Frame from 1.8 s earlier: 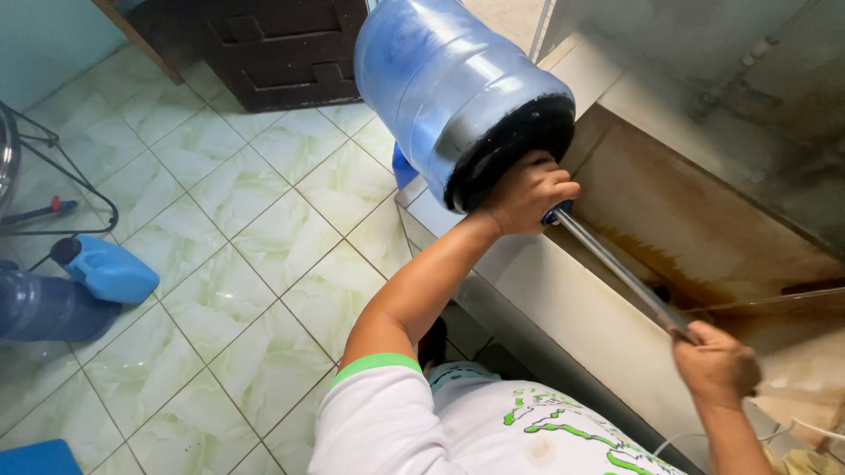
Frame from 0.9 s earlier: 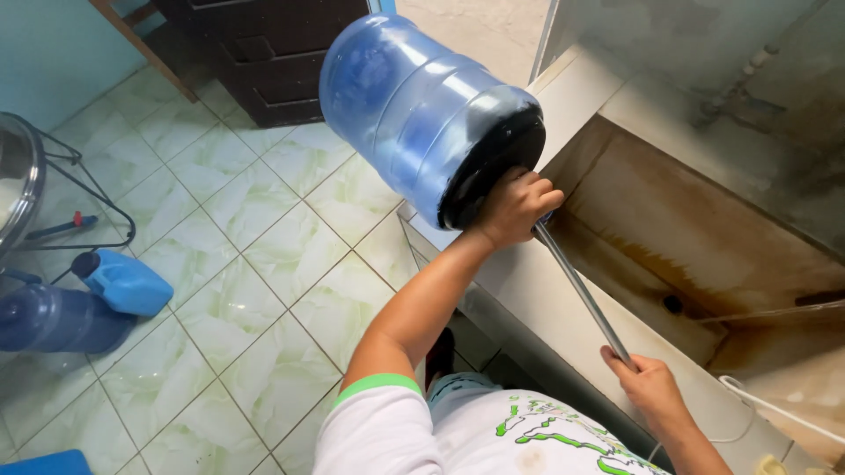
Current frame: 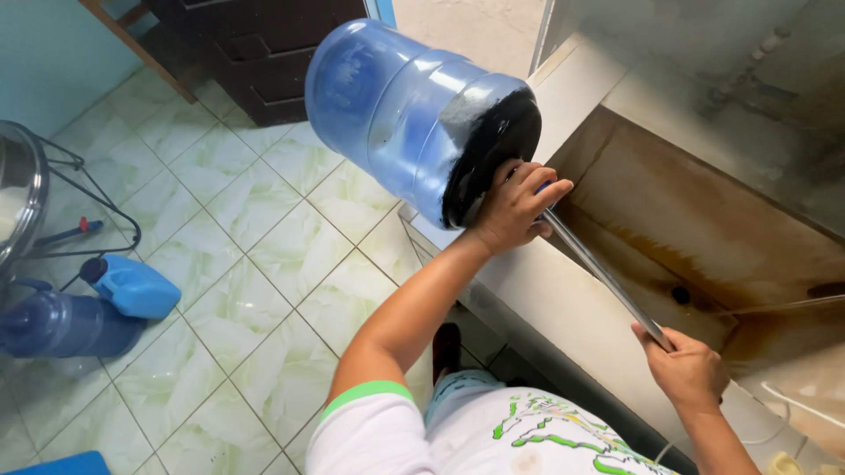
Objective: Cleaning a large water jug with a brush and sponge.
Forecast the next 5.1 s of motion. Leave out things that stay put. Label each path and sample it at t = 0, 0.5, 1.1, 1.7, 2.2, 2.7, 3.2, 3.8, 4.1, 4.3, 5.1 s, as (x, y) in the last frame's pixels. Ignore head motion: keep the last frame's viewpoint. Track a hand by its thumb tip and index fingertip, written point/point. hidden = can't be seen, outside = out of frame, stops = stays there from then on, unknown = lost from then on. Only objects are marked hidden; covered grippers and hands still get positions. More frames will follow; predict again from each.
large blue water jug with black top: (422, 121) (436, 111) (452, 103) (467, 89) (456, 112) (475, 106) (471, 78) (522, 62) (517, 62) (533, 68) (534, 61)
long metal brush with red grip and white head: (576, 248) (557, 245) (581, 245) (582, 241) (559, 246) (538, 170) (528, 142) (601, 138) (599, 128) (604, 130) (572, 156)
left hand: (546, 227)/(567, 185) (534, 213)/(547, 201) (531, 195)/(544, 183) (551, 207)/(562, 158) (543, 197)/(551, 178) (541, 177)/(542, 139) (533, 149)/(522, 110) (550, 157)/(551, 105) (559, 139)/(550, 103) (559, 147)/(562, 103) (556, 153)/(552, 107)
right hand: (635, 328)/(651, 350) (606, 331)/(633, 364) (655, 329)/(679, 356) (623, 352)/(639, 388) (650, 327)/(583, 327) (710, 163)/(615, 133) (554, 171)/(536, 79) (544, 128)/(527, 154) (547, 117)/(556, 121) (563, 99)/(555, 113) (552, 100)/(539, 146)

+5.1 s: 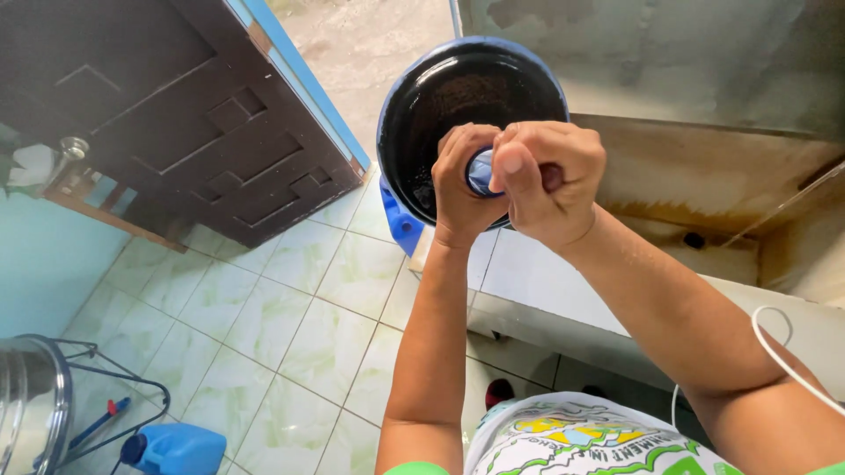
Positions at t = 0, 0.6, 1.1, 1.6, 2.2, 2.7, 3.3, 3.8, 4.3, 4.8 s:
large blue water jug with black top: (469, 116) (462, 116) (456, 104) (495, 94) (514, 95) (507, 90) (552, 109) (489, 154) (484, 153) (492, 151)
long metal brush with red grip and white head: (544, 174) (522, 140) (507, 129) (519, 140) (570, 115) (555, 136) (635, 163) (523, 201) (519, 188) (519, 181)
left hand: (523, 175)/(501, 143) (520, 166)/(496, 136) (525, 155)/(509, 129) (527, 142)/(521, 137) (558, 178)/(563, 129) (554, 143)/(543, 135) (594, 195)/(606, 141) (587, 270)/(617, 253) stops
right hand: (508, 142)/(512, 179) (477, 106)/(488, 163) (462, 95)/(481, 154) (465, 128)/(504, 168) (519, 90)/(537, 144) (511, 101)/(522, 152) (570, 145)/(578, 188) (636, 286)/(643, 282) (630, 283)/(632, 273) (631, 287)/(636, 272)

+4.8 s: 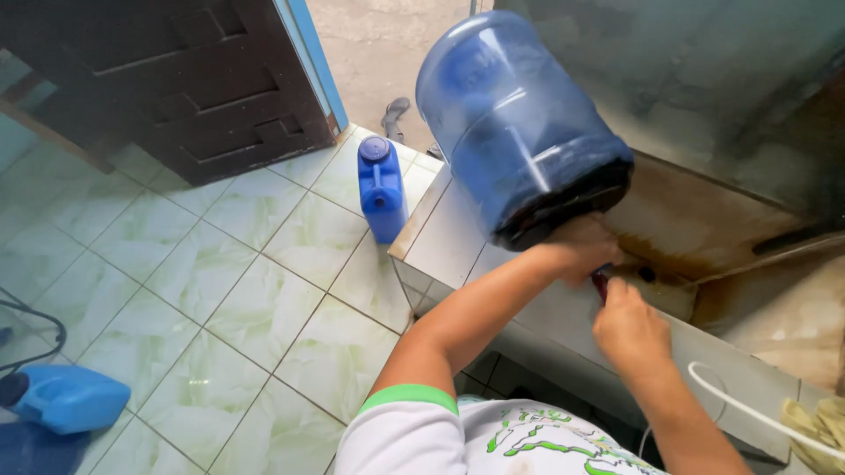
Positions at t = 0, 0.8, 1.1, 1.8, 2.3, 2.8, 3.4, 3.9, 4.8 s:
large blue water jug with black top: (523, 132) (509, 153) (482, 154) (501, 133) (479, 158) (491, 149) (498, 143) (514, 136) (501, 138)
long metal brush with red grip and white head: (535, 172) (524, 203) (519, 207) (531, 207) (587, 290) (574, 289) (515, 188) (520, 191) (574, 279)
left hand: (577, 276)/(602, 268) (601, 283)/(628, 269) (568, 276)/(583, 265) (575, 267)/(594, 261) (567, 281)/(587, 266) (566, 277)/(585, 266) (567, 278)/(581, 271) (572, 283)/(600, 273) (570, 270)/(594, 263)
right hand: (605, 305)/(613, 293) (611, 322)/(628, 331) (601, 321)/(616, 333) (602, 348)/(614, 361) (632, 378)/(649, 393) (614, 383)/(629, 392) (570, 313)/(591, 333) (567, 321)/(583, 343) (633, 365)/(646, 378)

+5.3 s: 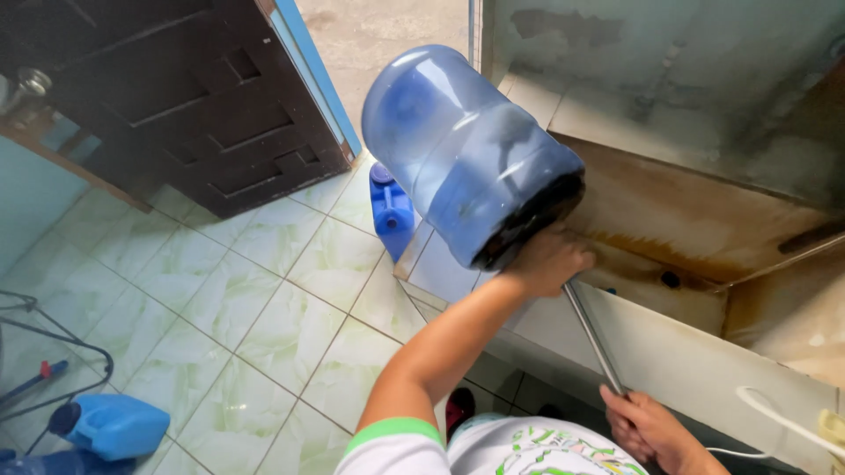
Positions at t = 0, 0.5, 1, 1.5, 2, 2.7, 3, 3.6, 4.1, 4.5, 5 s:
large blue water jug with black top: (471, 156) (494, 155) (495, 165) (497, 172) (504, 167) (492, 168) (489, 171) (503, 168) (506, 165) (506, 162) (490, 168)
long metal brush with red grip and white head: (572, 293) (544, 239) (539, 234) (524, 228) (516, 206) (579, 301) (506, 212) (579, 309) (586, 300) (579, 301) (580, 295)
left hand: (556, 281)/(576, 270) (562, 288)/(583, 281) (576, 292)/(598, 285) (580, 296)/(603, 283) (572, 304)/(599, 289) (576, 286)/(588, 278) (565, 300)/(601, 275) (568, 299)/(591, 288) (574, 296)/(591, 285) (569, 296)/(594, 283) (576, 299)/(598, 275)
right hand: (609, 385)/(626, 414) (590, 365)/(608, 390) (609, 369)/(628, 387) (590, 356)/(606, 356) (576, 326)/(589, 332) (609, 379)/(621, 385) (574, 332)/(591, 337) (605, 393)/(622, 399) (631, 392)/(644, 389) (592, 356)/(605, 375) (613, 363)/(640, 382)

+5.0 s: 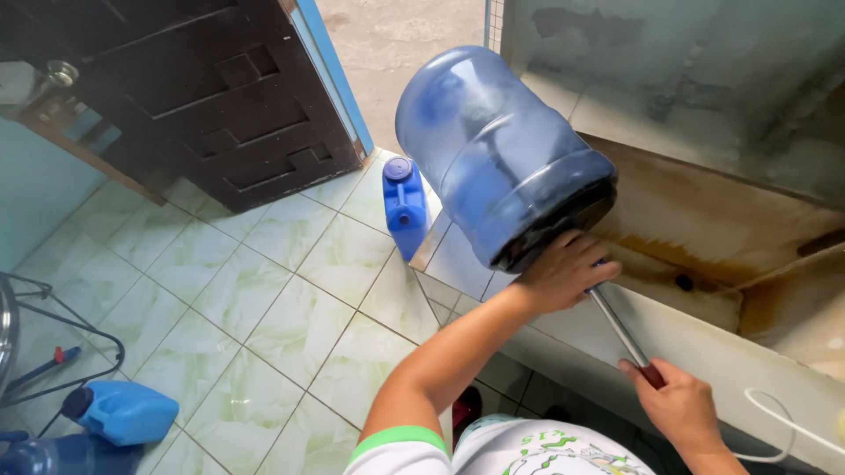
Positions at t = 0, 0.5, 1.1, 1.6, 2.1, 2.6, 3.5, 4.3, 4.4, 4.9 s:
large blue water jug with black top: (504, 158) (496, 163) (538, 146) (521, 148) (506, 158) (502, 157) (504, 165) (493, 164) stops
long metal brush with red grip and white head: (593, 293) (598, 291) (536, 194) (531, 223) (589, 292) (582, 302) (586, 299) (582, 302) (581, 301) (578, 294)
left hand: (589, 297)/(614, 272) (581, 293)/(601, 280) (583, 294)/(612, 283) (573, 288)/(600, 279) (585, 286)/(604, 272) (573, 292)/(591, 283) (576, 297)/(596, 282) (567, 293)/(596, 281) (561, 287)/(579, 279) (564, 290)/(585, 276)
right hand: (625, 364)/(651, 384) (629, 347)/(654, 369) (570, 328)/(585, 352) (628, 350)/(643, 362) (632, 365)/(646, 374) (603, 371)/(608, 397) (608, 369)/(624, 390) (625, 391)/(645, 408) (615, 397)/(621, 411) (618, 405)/(632, 430)

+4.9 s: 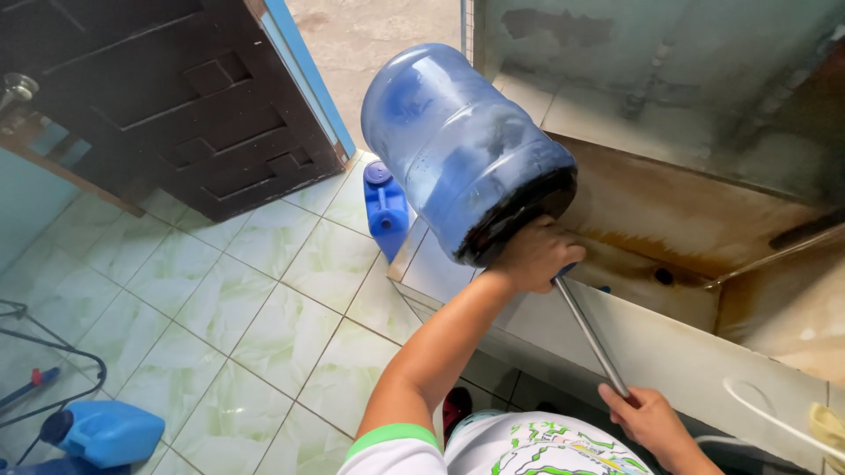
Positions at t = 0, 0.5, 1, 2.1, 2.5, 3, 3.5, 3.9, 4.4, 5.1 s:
large blue water jug with black top: (467, 154) (458, 164) (446, 165) (490, 159) (516, 115) (638, 51) outside (802, 306) (715, 313) (723, 317)
long metal brush with red grip and white head: (561, 284) (565, 293) (551, 285) (580, 307) (612, 315) (720, 411) outside outside stops
left hand: (546, 279)/(565, 264) (557, 284)/(580, 253) (535, 278)/(559, 264) (575, 280)/(595, 261) (596, 230)/(619, 204) (689, 194)/(719, 162) outside outside (765, 319)/(772, 299) (703, 295)/(719, 273)
right hand: (603, 390)/(617, 415) (623, 396)/(631, 399) (635, 372)/(654, 390) (605, 395)/(594, 415) outside outside outside outside (757, 302)/(763, 295) (769, 312)/(746, 303)

